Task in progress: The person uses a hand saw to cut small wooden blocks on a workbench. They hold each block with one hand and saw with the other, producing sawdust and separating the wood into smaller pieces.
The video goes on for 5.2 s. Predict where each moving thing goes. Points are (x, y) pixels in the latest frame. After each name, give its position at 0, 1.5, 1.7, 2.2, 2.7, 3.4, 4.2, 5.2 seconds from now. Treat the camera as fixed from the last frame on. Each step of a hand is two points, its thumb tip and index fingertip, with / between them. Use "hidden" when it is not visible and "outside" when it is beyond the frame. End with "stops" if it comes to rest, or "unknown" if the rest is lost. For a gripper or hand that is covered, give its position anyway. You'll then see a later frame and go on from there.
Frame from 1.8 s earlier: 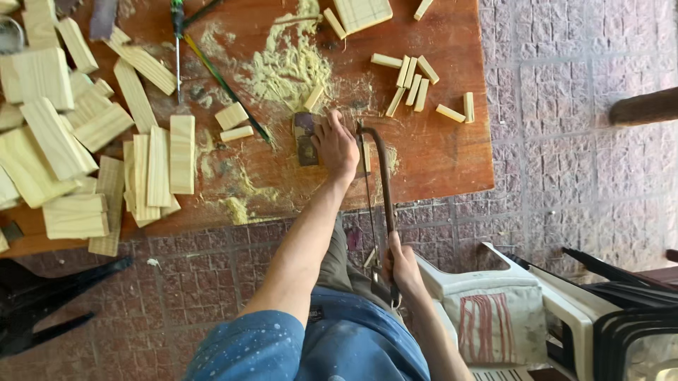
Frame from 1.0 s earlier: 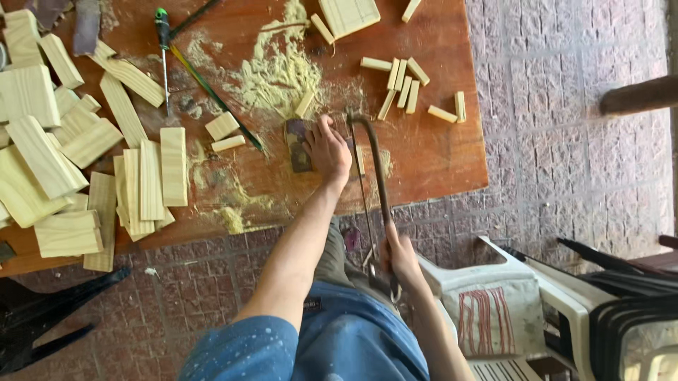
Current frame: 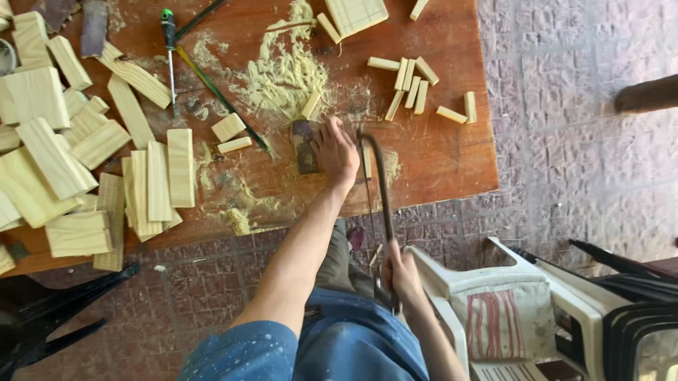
hacksaw with rusty metal frame: (386, 206) (383, 162) (383, 201) (380, 161) (385, 155) (473, 202) (442, 226) (393, 179)
small pale wooden block: (366, 162) (368, 163) (365, 162) (364, 160) (363, 161) (358, 163) (358, 155) (356, 173)
left hand: (339, 129)/(341, 129) (344, 129)/(343, 125) (344, 130)/(342, 125) (340, 125)/(341, 122) (338, 126)/(339, 120) (336, 124)/(338, 125) (355, 159)/(355, 151) (358, 189)/(357, 159)
right hand: (392, 238)/(385, 278) (389, 194)/(378, 222) (387, 226)/(380, 268) (383, 193)/(375, 232) (389, 172)/(379, 209) (451, 243)/(441, 276) (432, 264)/(428, 291) (384, 218)/(391, 241)

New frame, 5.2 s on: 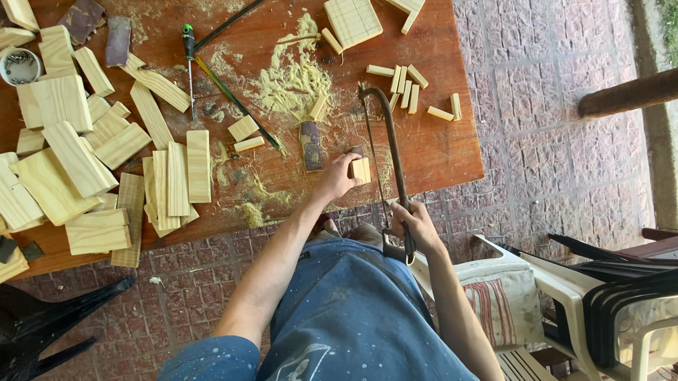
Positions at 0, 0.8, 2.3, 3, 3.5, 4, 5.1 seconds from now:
hacksaw with rusty metal frame: (398, 169) (393, 163) (387, 172) (386, 169) (384, 165) (381, 164) (385, 153)
small pale wooden block: (360, 170) (368, 169) (371, 173) stops
left hand: (363, 184)/(361, 158) (365, 179)/(361, 156) (368, 188)/(361, 166) (365, 170)/(361, 164) (356, 137)/(353, 133) (347, 141)/(349, 139) (347, 147)/(349, 142)
right hand: (391, 203)/(398, 223) (388, 192)/(393, 214) (389, 205)/(385, 230) (394, 191)/(391, 223) (393, 192)/(389, 225) (389, 192)/(388, 226) (395, 185)/(389, 215)

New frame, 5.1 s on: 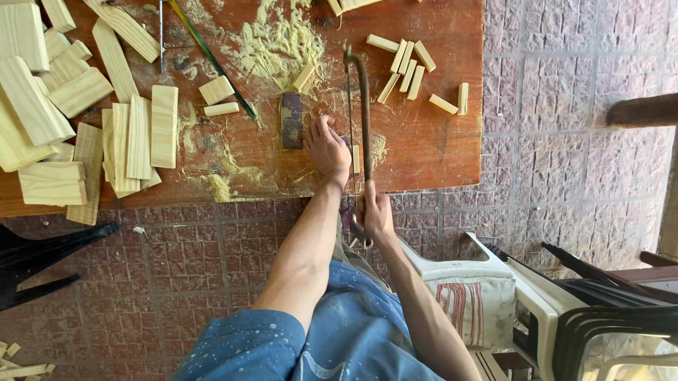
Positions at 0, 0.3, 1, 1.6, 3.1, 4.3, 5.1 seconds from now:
hacksaw with rusty metal frame: (367, 142) (370, 159) (367, 157) (375, 191) (375, 199) (372, 138) (379, 134)
right hand: (371, 180)/(360, 212) (373, 189)/(364, 223) (373, 190)/(364, 226) (378, 220)/(374, 251) (378, 224)/(370, 259) (376, 162)/(365, 199) (383, 160)/(373, 192)

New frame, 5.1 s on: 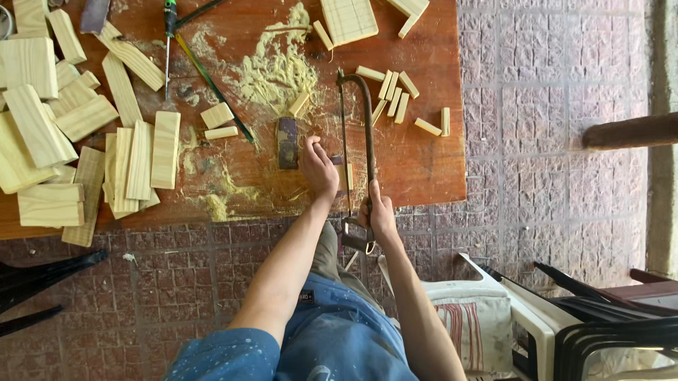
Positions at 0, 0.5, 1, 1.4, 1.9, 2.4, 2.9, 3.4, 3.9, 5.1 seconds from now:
hacksaw with rusty metal frame: (370, 156) (363, 159) (364, 166) (374, 153) (362, 159) (360, 189) (356, 189) (366, 193) (358, 186) (367, 216)
right hand: (375, 180)/(366, 211) (367, 185)/(357, 213) (365, 190)/(357, 221) (375, 188)/(365, 219) (363, 185)/(353, 215) (358, 215)/(350, 245) (361, 223)/(354, 246) (372, 218)/(363, 245) (363, 213)/(360, 246) (370, 238)/(369, 269)

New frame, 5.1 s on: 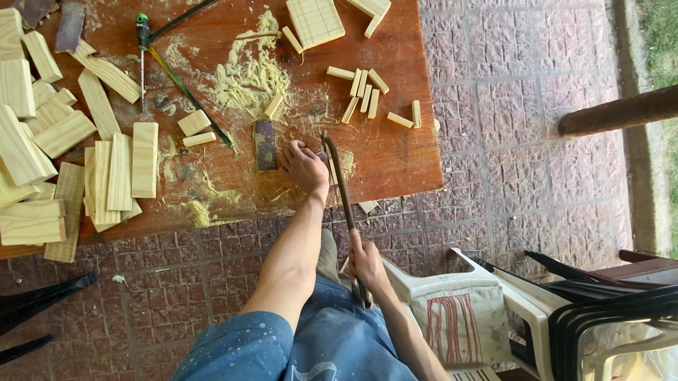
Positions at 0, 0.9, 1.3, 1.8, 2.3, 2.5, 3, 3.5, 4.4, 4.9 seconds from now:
hacksaw with rusty metal frame: (346, 210) (373, 182) (376, 175) (366, 174) (367, 174) (360, 171) (348, 170) (344, 160) (336, 162) (338, 164)
small pale wooden block: (333, 171) (329, 170) (325, 157) (321, 156) (328, 164) stops
left hand: (300, 149)/(302, 146) (330, 180)/(326, 158) (322, 163)/(325, 150) (322, 162)/(319, 147) (326, 175)/(327, 154) (327, 184)/(324, 152) (319, 188)/(320, 160) (323, 190)/(319, 162) (323, 185)/(319, 161) (309, 135)/(311, 135)
right hand: (351, 230)/(352, 261) (357, 211)/(359, 237) (358, 204)/(358, 228) (333, 228)/(343, 231) (343, 242)/(344, 231) (339, 218)/(344, 235) (352, 201)/(343, 231) (349, 188)/(345, 219) (340, 190)/(334, 223) (343, 192)/(334, 223)

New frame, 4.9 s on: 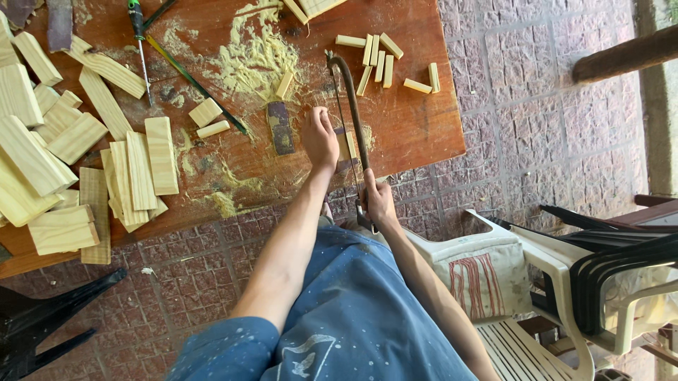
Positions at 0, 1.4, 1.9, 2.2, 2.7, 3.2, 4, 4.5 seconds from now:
hacksaw with rusty metal frame: (359, 140) (363, 150) (366, 136) (368, 162) (371, 166) (366, 173) (362, 146) (359, 161)
right hand: (367, 169)/(360, 201) (369, 183)/(362, 216) (373, 167)/(364, 201) (373, 194)/(363, 227) (376, 198)/(365, 234) (372, 204)/(365, 240) (371, 176)/(361, 213) (369, 195)/(363, 228)

